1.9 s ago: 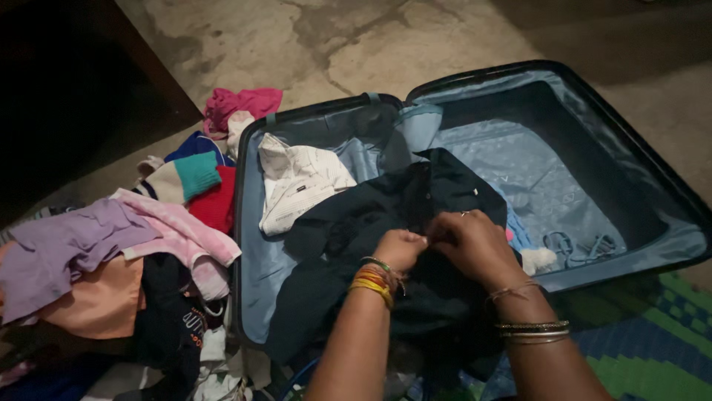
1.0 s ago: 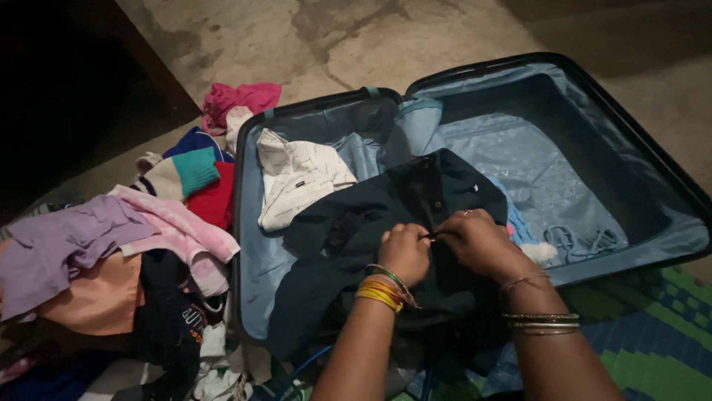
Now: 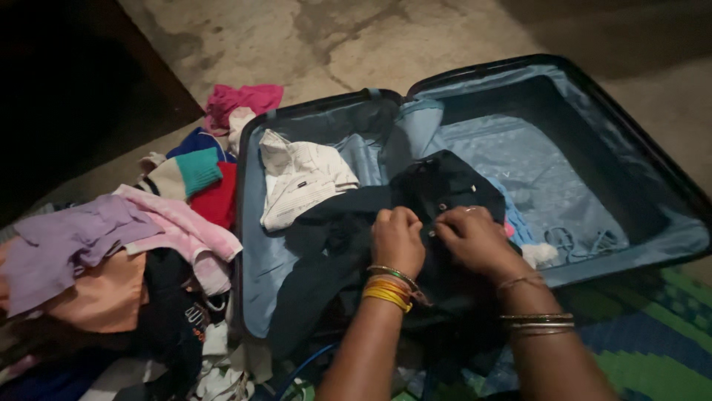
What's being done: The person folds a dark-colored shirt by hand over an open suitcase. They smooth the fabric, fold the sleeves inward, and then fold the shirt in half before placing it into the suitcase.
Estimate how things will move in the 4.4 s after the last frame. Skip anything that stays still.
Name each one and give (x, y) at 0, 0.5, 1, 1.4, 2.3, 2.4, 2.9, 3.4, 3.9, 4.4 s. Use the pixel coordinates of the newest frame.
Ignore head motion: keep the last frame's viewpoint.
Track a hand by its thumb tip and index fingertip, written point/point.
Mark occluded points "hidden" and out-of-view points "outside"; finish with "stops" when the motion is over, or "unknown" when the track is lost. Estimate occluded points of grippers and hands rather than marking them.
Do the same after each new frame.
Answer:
left hand: (417, 224)/(413, 222) (434, 238)/(427, 233) (437, 228)/(433, 223) (453, 208)/(446, 209) (460, 209)/(453, 213) (458, 211)/(455, 217) (468, 223)/(452, 216) (449, 231)/(449, 220) (448, 225)/(445, 214) (443, 227)/(443, 215)
right hand: (439, 229)/(438, 223) (441, 229)/(441, 228) (498, 218)/(481, 191) (483, 215)/(481, 207) (473, 219)/(469, 213) (474, 218)/(472, 210) (470, 220)/(463, 208) (465, 221)/(463, 216) stops

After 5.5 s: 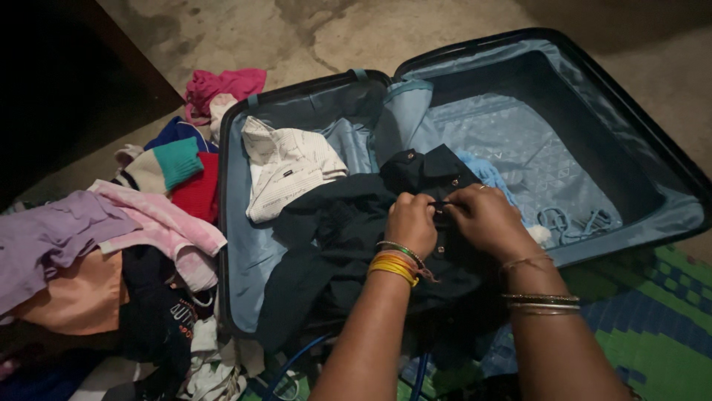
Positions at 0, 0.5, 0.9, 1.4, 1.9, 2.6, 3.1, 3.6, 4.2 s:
left hand: (432, 207)/(432, 202) (436, 197)/(429, 190) (441, 211)/(434, 204) (443, 213)/(440, 205) (414, 217)/(412, 211) (445, 182)/(438, 181) (448, 179)/(443, 184) (450, 184)/(445, 185) (460, 200)/(447, 194)
right hand: (450, 209)/(448, 201) (448, 201)/(447, 199) (447, 201)/(447, 203) (451, 202)/(450, 208) (473, 218)/(475, 191) (463, 197)/(467, 184) (461, 196)/(465, 184) (460, 190)/(463, 173) (459, 196)/(457, 184)

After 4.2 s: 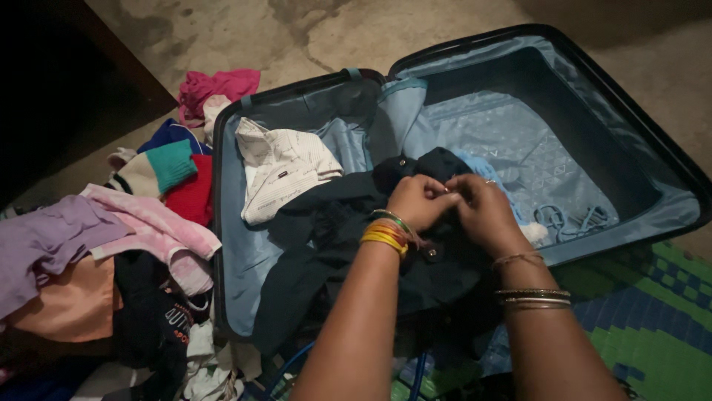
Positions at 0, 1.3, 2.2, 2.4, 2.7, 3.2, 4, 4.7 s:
left hand: (455, 200)/(442, 194) (439, 203)/(432, 194) (442, 201)/(438, 200) (441, 205)/(436, 198) (439, 201)/(429, 195) (437, 191)/(433, 181) (444, 196)/(443, 189) (435, 188)/(428, 185)
right hand: (454, 196)/(452, 184) (448, 205)/(445, 196) (449, 203)/(450, 197) (449, 205)/(449, 199) (447, 200)/(448, 195) (446, 190)/(444, 194) (463, 189)/(456, 192) (466, 173)/(485, 181)

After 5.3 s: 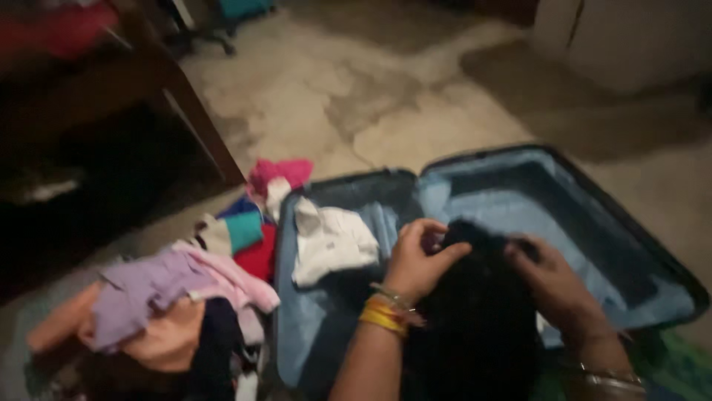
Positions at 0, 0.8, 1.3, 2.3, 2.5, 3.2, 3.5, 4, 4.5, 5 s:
dark button-up shirt: (465, 317) (476, 250) hidden outside outside (252, 134) (342, 236) (359, 263) (385, 298) (400, 257)
left hand: (466, 250)/(443, 231) (205, 12)/outside unknown
right hand: (509, 247)/(499, 242) (708, 97)/(654, 81) unknown

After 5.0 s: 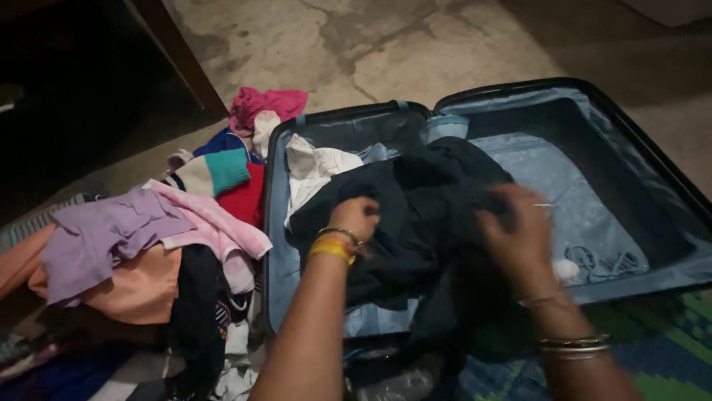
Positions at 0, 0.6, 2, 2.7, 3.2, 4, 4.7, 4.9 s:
dark button-up shirt: (417, 228) (413, 225) (425, 225) (433, 227) (427, 229) (422, 232) (420, 222) (421, 224)
left hand: (376, 218)/(375, 204) (328, 293)/(322, 277) (392, 263)/(386, 240) (380, 245)/(383, 218) (358, 277)/(358, 278) (336, 294)/(337, 288) (366, 278)/(362, 262) (461, 270)/(443, 241)
right hand: (482, 215)/(494, 191) (423, 284)/(414, 263) (407, 261)/(402, 243) (407, 256)/(402, 243) (509, 283)/(496, 258) (524, 258)/(514, 256) (499, 255)/(510, 217) (524, 253)/(521, 230)

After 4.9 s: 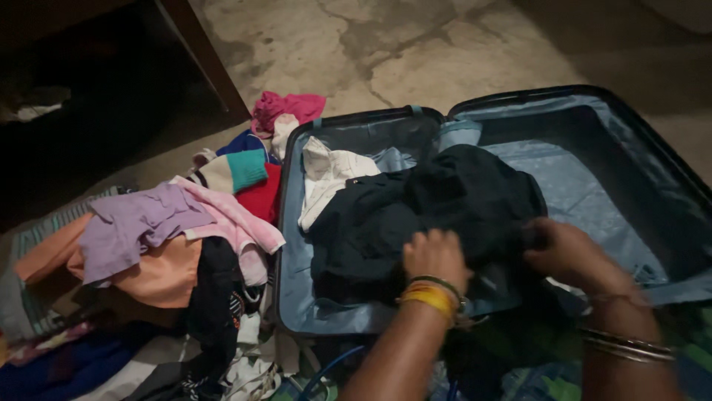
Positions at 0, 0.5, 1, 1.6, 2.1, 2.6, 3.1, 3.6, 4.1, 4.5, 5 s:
dark button-up shirt: (428, 226) (433, 228) (429, 233) (427, 234) (426, 230) (435, 219) (425, 233) (429, 234) (422, 233) (421, 236) (421, 241)
left hand: (466, 271)/(449, 243) (460, 265)/(458, 238) (474, 301)/(461, 282) (515, 233)/(513, 205) (447, 293)/(426, 261) (347, 250)/(343, 236) (349, 259)/(327, 251) (338, 272)/(327, 260) (335, 263)/(319, 252) (339, 275)/(327, 268) (434, 228)/(442, 204)
right hand: (531, 258)/(529, 235) (542, 271)/(545, 241) (644, 228)/(626, 208) (547, 228)/(554, 193) (538, 207)/(537, 208) (562, 195)/(559, 189) (529, 213)/(541, 212) (501, 235)/(513, 209) (524, 218)/(522, 220) (527, 241)/(542, 235) (504, 222)/(504, 203)

